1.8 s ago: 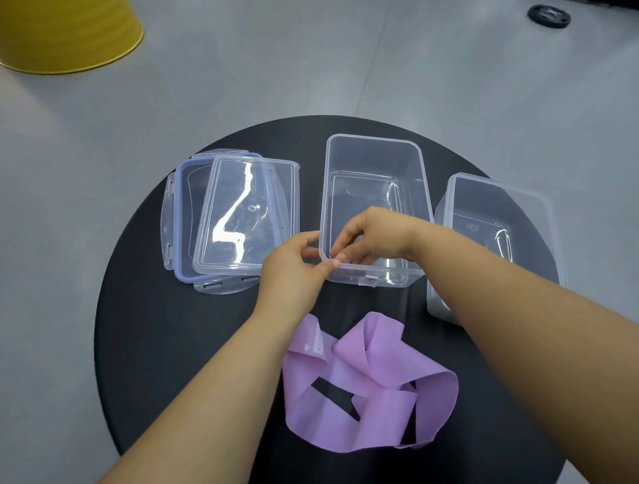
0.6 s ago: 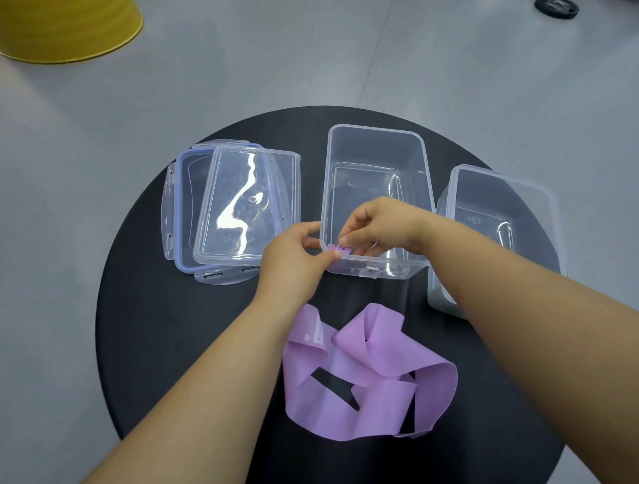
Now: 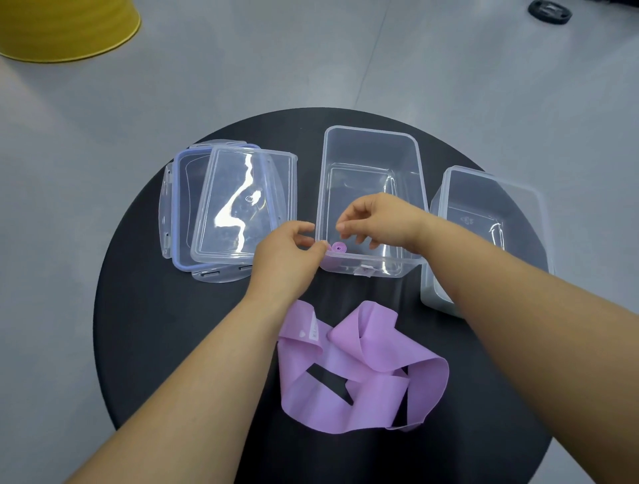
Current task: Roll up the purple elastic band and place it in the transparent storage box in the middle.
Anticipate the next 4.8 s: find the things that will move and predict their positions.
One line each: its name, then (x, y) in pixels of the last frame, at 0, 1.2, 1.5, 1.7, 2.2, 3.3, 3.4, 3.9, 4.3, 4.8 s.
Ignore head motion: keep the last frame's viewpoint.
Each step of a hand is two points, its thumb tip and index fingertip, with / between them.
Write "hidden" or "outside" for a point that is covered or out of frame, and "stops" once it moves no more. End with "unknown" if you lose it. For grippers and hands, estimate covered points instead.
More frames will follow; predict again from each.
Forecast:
purple elastic band marked 10 LB: (319, 359) (377, 362) (377, 320) (386, 330) (365, 309) (373, 375) (397, 395) (420, 395) (415, 396) (436, 383)
loose purple elastic band: (392, 369) (431, 457) (423, 425) (436, 423) (476, 409) stops
left hand: (325, 238)/(317, 223) (346, 307)/(344, 320) (350, 275)/(366, 269) (368, 354)/(387, 297) (359, 240)/(367, 240) (348, 245)/(362, 255) (387, 277)/(401, 293) (410, 278)/(409, 292) (414, 289)/(421, 281) (427, 264)/(435, 269)
right hand: (337, 227)/(338, 231) (368, 367)/(358, 330) (396, 318)/(396, 317) (420, 296)/(419, 287) (380, 337)/(375, 314) (406, 415)/(408, 421) (413, 401)/(419, 400) (434, 281)/(439, 277) (424, 282)/(424, 278) (455, 265)/(438, 267)

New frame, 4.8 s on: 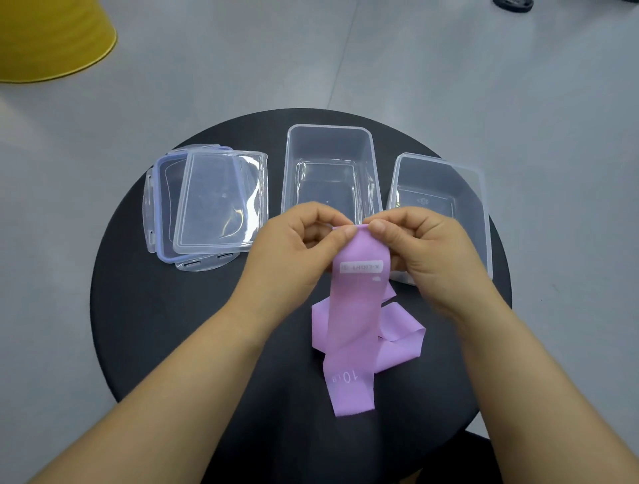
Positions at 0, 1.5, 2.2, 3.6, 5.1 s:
purple elastic band marked 10 LB: (354, 314) (352, 259) (361, 286) (350, 279) (340, 280)
left hand: (354, 229)/(356, 231) (371, 172)/(365, 167) (364, 186)/(365, 190) (350, 222)/(366, 207) (352, 222)/(361, 214)
right hand: (369, 226)/(360, 230) (375, 175)/(376, 178) (395, 196)/(372, 205) (373, 222)/(367, 213) (353, 222)/(355, 219)

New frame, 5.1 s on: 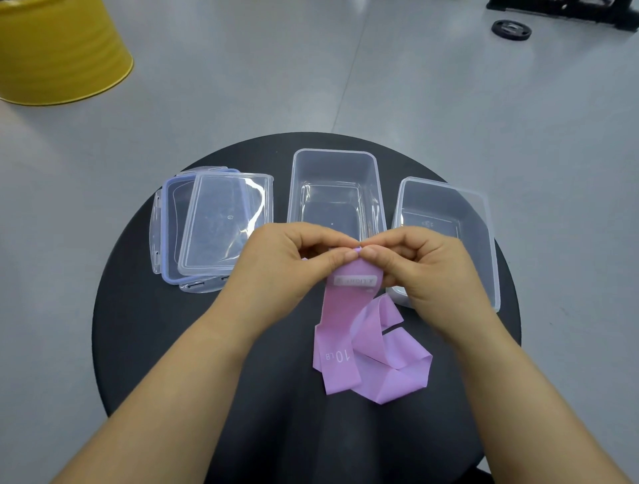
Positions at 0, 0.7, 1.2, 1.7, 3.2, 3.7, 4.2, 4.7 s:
purple elastic band marked 10 LB: (344, 311) (342, 310) (345, 302) (345, 301) (346, 297) (348, 293) (359, 331) (362, 326)
left hand: (357, 252)/(366, 245) (357, 256)/(363, 249) (357, 252)/(365, 242) (356, 252)/(362, 242) (355, 254)/(357, 243) (362, 256)/(355, 246) (383, 315)/(391, 305) (370, 301)/(389, 314)
right hand: (358, 252)/(359, 249) (355, 261)/(360, 249) (366, 253)/(361, 240) (360, 257)/(360, 238) (367, 253)/(363, 238) (363, 261)/(366, 245) (383, 363)/(335, 285) (383, 353)/(347, 287)

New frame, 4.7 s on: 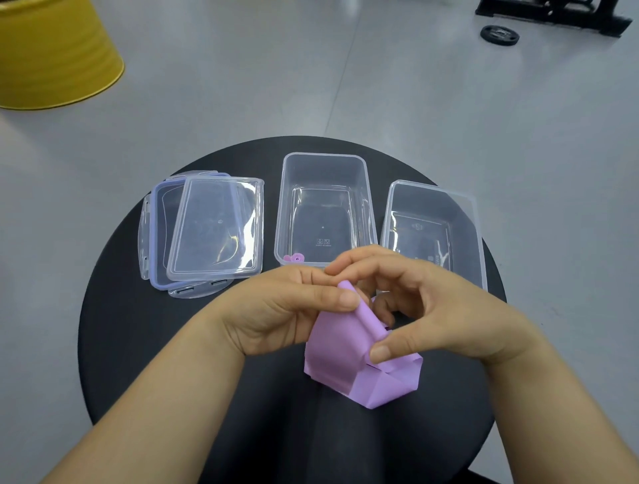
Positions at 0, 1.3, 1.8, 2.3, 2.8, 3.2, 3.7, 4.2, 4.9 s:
purple elastic band marked 10 LB: (346, 329) (341, 321) (341, 315) (340, 315) (334, 270) (347, 278) (350, 282) (343, 278) (343, 277)
left hand: (354, 304)/(373, 318) (361, 283)/(365, 299) (369, 287)/(364, 300) (366, 283)/(365, 300) (348, 237)/(351, 236) (350, 249)/(354, 239) (359, 251)/(360, 229) (343, 240)/(350, 231) (351, 246)/(355, 237)
right hand: (368, 357)/(332, 291) (356, 330)/(328, 272) (360, 327)/(330, 270) (361, 331)/(335, 275) (364, 247)/(356, 235) (355, 250)/(362, 240) (370, 244)/(363, 243) (359, 257)/(353, 240) (359, 256)/(361, 236)

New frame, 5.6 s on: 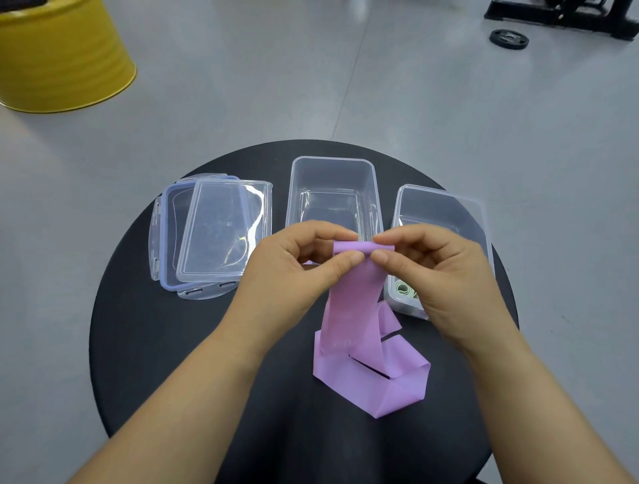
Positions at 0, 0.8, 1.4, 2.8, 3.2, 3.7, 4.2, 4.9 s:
purple elastic band marked 10 LB: (357, 282) (359, 280) (357, 283) (351, 278) (354, 275) (350, 275) (345, 274) (344, 313)
left hand: (363, 255)/(365, 237) (366, 258)/(364, 237) (362, 265)/(366, 245) (355, 264)/(359, 245) (363, 258)/(356, 243) (358, 264)/(356, 243) (354, 256)/(358, 262) (369, 284)/(378, 303)
right hand: (370, 257)/(371, 241) (372, 262)/(368, 244) (370, 257)/(364, 248) (372, 254)/(363, 243) (365, 264)/(368, 246) (362, 257)/(355, 250) (355, 296)/(358, 258) (365, 361)/(333, 268)

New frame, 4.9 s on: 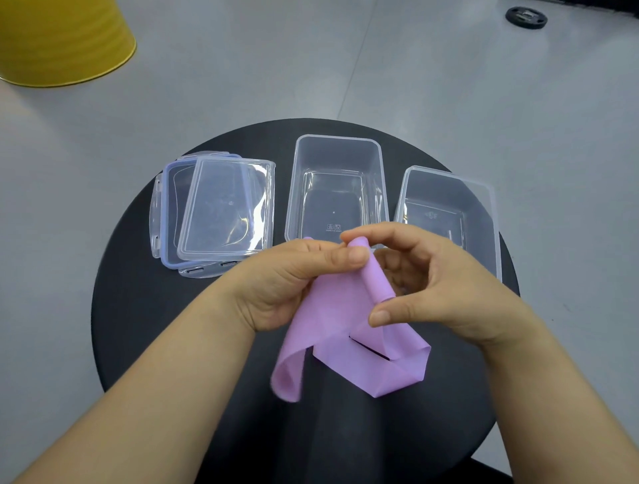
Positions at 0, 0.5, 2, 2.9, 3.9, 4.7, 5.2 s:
purple elastic band marked 10 LB: (347, 289) (349, 287) (349, 293) (353, 299) (366, 251) stops
left hand: (374, 259)/(383, 281) (374, 260)/(383, 277) (366, 280)/(369, 295) (364, 280)/(375, 294) (378, 239)/(373, 222) (373, 243)/(374, 214) (358, 245)/(369, 218)
right hand: (368, 338)/(337, 243) (370, 326)/(343, 234) (372, 331)/(342, 250) (360, 328)/(343, 264) (373, 243)/(378, 225) (381, 239)/(376, 220) (381, 231)/(371, 222)

